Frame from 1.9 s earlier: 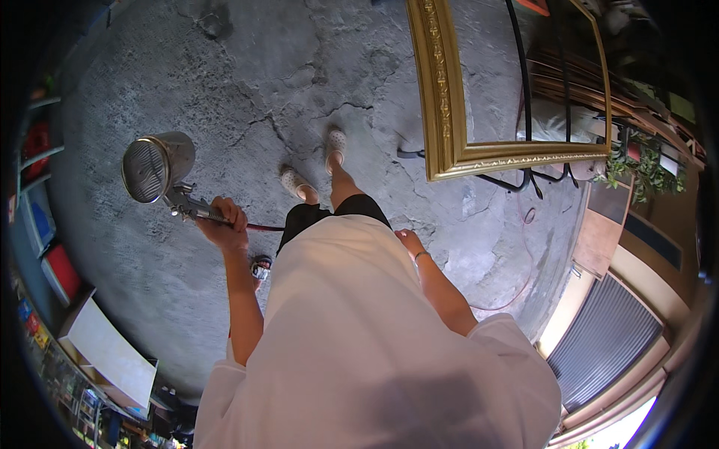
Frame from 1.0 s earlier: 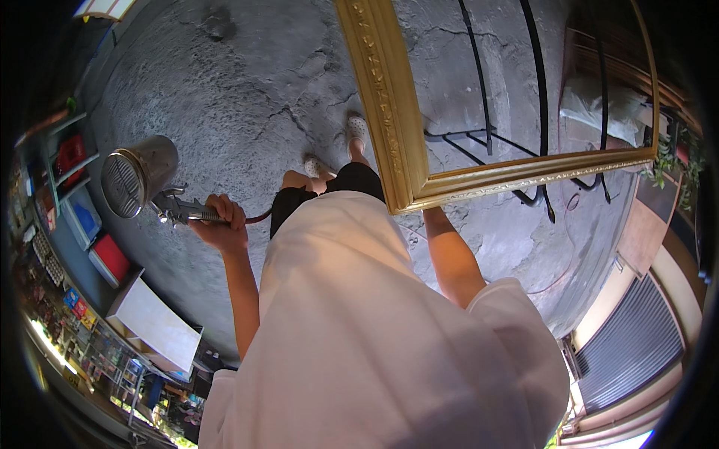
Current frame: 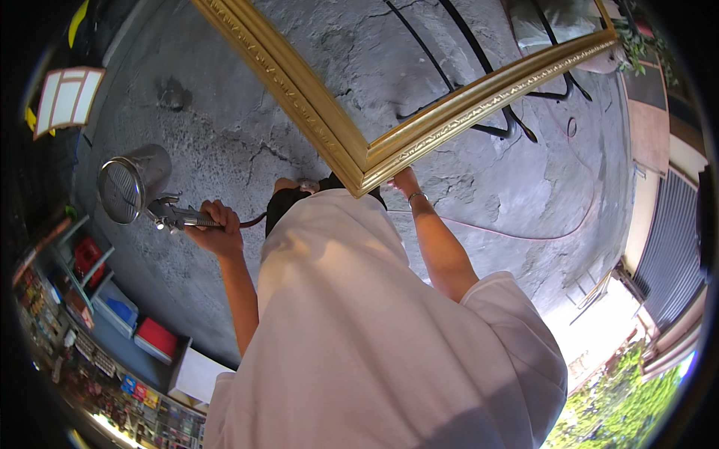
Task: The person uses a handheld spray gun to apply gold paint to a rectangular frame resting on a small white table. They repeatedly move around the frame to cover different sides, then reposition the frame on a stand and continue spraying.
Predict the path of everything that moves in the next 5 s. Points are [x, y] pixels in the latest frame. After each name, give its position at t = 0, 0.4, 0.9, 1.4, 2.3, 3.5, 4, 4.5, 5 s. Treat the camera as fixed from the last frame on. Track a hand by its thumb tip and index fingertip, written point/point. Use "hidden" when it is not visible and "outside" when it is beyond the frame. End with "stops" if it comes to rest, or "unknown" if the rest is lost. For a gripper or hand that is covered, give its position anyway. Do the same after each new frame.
chrome spray gun with paint cup: [156, 203] [159, 174] [197, 176] [212, 203] [238, 248] [249, 211] [249, 227] [237, 259] [286, 304]
red air hose: [253, 221] [248, 219] [409, 259] [243, 261] [581, 196] [576, 253] [464, 346] [499, 339] [434, 360]
left hand: [178, 222]/[214, 218] [175, 201]/[208, 204] [192, 200]/[220, 212] [202, 224]/[226, 236] [256, 278]/[281, 269] [253, 246]/[281, 253] [242, 256]/[265, 263] [242, 281]/[265, 287] [278, 317]/[297, 321]
right hand: [388, 165]/[387, 170] [387, 171]/[388, 174] [366, 232]/[363, 234] [361, 247]/[363, 249] [399, 124]/[389, 121] [421, 200]/[426, 193] [397, 246]/[397, 248] [404, 228]/[404, 229] [404, 290]/[401, 288]

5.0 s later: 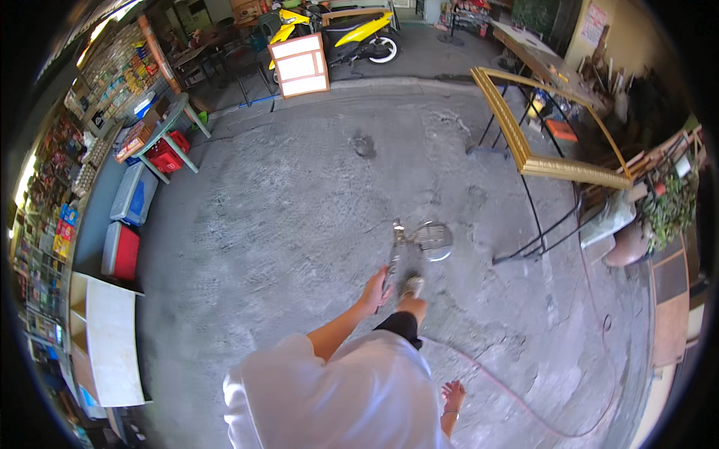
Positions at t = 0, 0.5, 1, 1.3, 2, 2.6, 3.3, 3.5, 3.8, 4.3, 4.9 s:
chrome spray gun with paint cup: [412, 247] [451, 307] [416, 347] [362, 421] outside outside hidden hidden hidden hidden hidden
red air hose: [517, 398] [501, 417] [496, 386] [456, 415] outside outside outside outside outside outside hidden
left hand: [382, 263]/[386, 289] [412, 304]/[399, 323] [396, 327]/[375, 338] [358, 386]/[348, 391] outside outside/[374, 448] outside outside outside outside outside
right hand: [458, 377]/[451, 379] [404, 425]/[396, 424] [380, 387]/[396, 391] [340, 389]/[370, 408] outside outside unknown

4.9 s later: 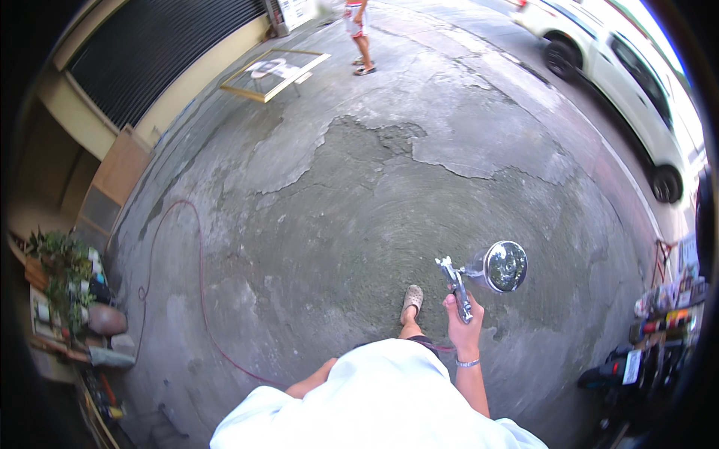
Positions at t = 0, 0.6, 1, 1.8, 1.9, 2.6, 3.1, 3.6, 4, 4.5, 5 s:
chrome spray gun with paint cup: [476, 275] [459, 154] [414, 104] [363, 63] [357, 62] [336, 38] [313, 22] [298, 22] [296, 23] [290, 24] [319, 34]
red air hose: [242, 368] [391, 251] [363, 201] [342, 142] [340, 135] [324, 104] [288, 58] [237, 79] [284, 45] [290, 61] [286, 76]
left hand: [348, 360]/[346, 363] [359, 294]/[357, 299] [342, 253]/[340, 257] [325, 200]/[324, 208] [324, 194]/[322, 201] [314, 165]/[313, 169] [286, 97]/[291, 103] [270, 31]/[274, 35] [276, 36]/[281, 38] [289, 86]/[291, 92] [262, 109]/[263, 113]
right hand: [449, 296]/[453, 292] [442, 171]/[440, 171] [400, 119]/[401, 125] [352, 76]/[357, 82] [348, 71]/[353, 77] [329, 45]/[332, 54] [309, 29]/[308, 37] [295, 26]/[297, 36] [293, 26]/[295, 36] [287, 31]/[290, 34] [314, 41]/[318, 45]

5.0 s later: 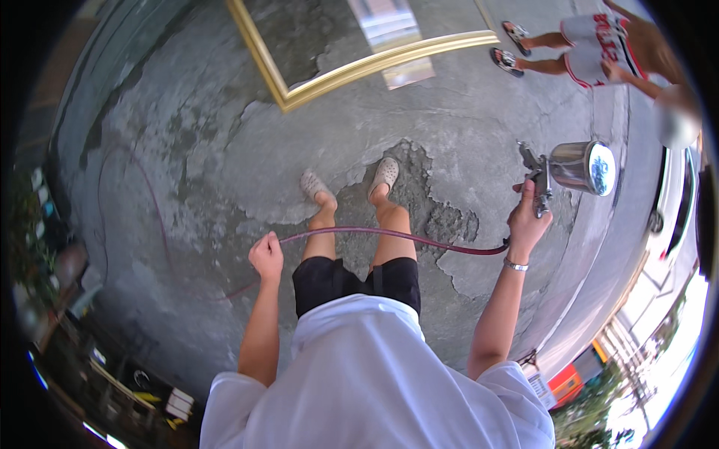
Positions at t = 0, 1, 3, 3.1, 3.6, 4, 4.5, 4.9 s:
chrome spray gun with paint cup: [559, 172] [522, 89] [480, 95] [461, 104] [517, 75] [543, 81] [458, 97] [394, 117]
red air hose: [365, 230] [450, 140] [388, 137] [371, 149] [427, 124] [435, 113] [348, 154] [291, 192]
left hand: [272, 233]/[273, 243] [367, 171]/[361, 189] [293, 189]/[292, 214] [282, 194]/[282, 218] [348, 177]/[344, 197] [367, 169]/[363, 187] [265, 214]/[267, 233] [229, 250]/[235, 266]
right hand: [529, 179]/[519, 185] [508, 101]/[506, 105] [459, 102]/[453, 108] [441, 115]/[438, 120] [499, 78]/[492, 87] [523, 75]/[514, 81] [434, 106]/[429, 112] [371, 135]/[371, 138]

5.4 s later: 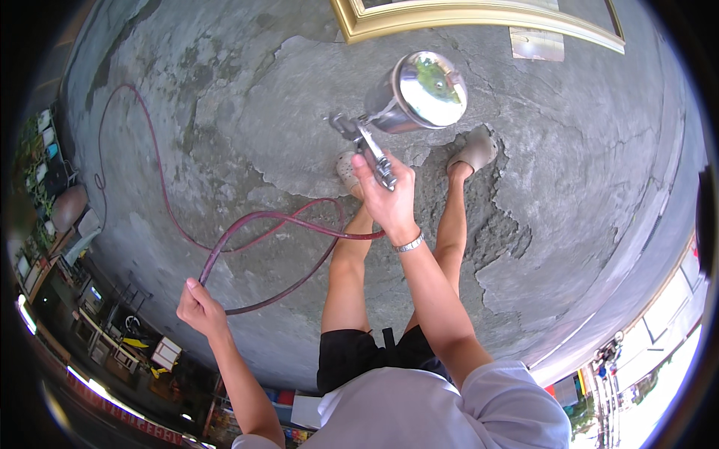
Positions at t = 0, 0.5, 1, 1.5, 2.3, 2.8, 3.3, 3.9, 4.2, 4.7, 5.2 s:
chrome spray gun with paint cup: [389, 116] [538, 105] [393, 132] [544, 84] [660, 101] [635, 100] [670, 110] [599, 88] [523, 81] [468, 67] [536, 101]
red air hose: [264, 214] [298, 179] [251, 210] [386, 149] [605, 116] [587, 128] [610, 117] [474, 129] [343, 162] [280, 175] [274, 146]
left hand: [189, 278]/[201, 297] [211, 270]/[220, 289] [175, 279]/[187, 299] [252, 254]/[255, 282] [531, 185]/[516, 214] [494, 175]/[479, 215] [529, 183]/[515, 215] [305, 220]/[300, 252] [214, 248]/[220, 272] [187, 238]/[192, 261] [183, 229]/[190, 251]
right hand: [357, 156]/[367, 161] [496, 97]/[483, 105] [353, 158]/[360, 161] [514, 91]/[505, 95] [648, 89]/[639, 91] [628, 106]/[617, 111] [656, 96]/[645, 101] [576, 94]/[566, 104] [488, 101]/[482, 110] [424, 97]/[426, 112] [488, 99]/[475, 109]

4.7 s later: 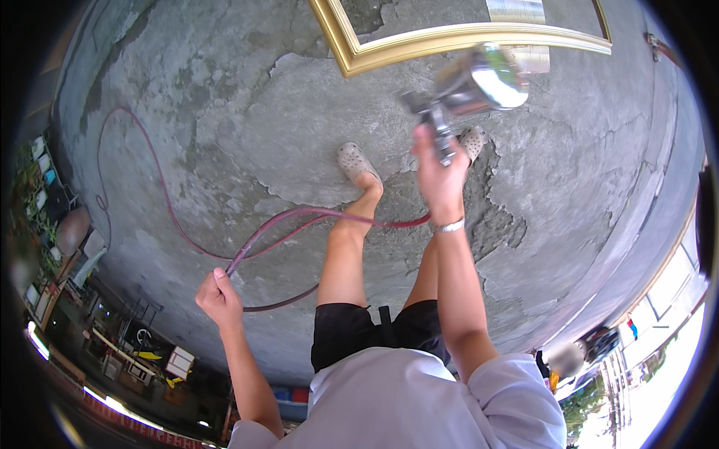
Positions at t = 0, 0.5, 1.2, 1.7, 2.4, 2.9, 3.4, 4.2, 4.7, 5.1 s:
chrome spray gun with paint cup: [458, 99] [521, 126] [544, 101] [632, 95] [622, 91] [647, 95] [574, 89] [485, 51] [478, 65] [486, 51]
red air hose: [298, 211] [289, 186] [375, 164] [561, 120] [566, 126] [574, 104] [419, 128] [262, 170] [256, 165] [279, 153]
left hand: [216, 268]/[222, 287] [211, 260]/[219, 277] [239, 242]/[238, 267] [432, 197]/[415, 227] [446, 168]/[429, 205] [458, 179]/[441, 211] [255, 205]/[252, 236] [183, 224]/[186, 246] [176, 217]/[181, 238] [174, 205]/[177, 231]
right hand: [419, 131]/[420, 142] [477, 127]/[465, 134] [513, 109]/[506, 118] [618, 86]/[608, 88] [612, 97]/[601, 102] [632, 86]/[621, 89] [547, 96]/[538, 107] [446, 77]/[450, 101] [435, 93]/[439, 111] [450, 79]/[453, 97]

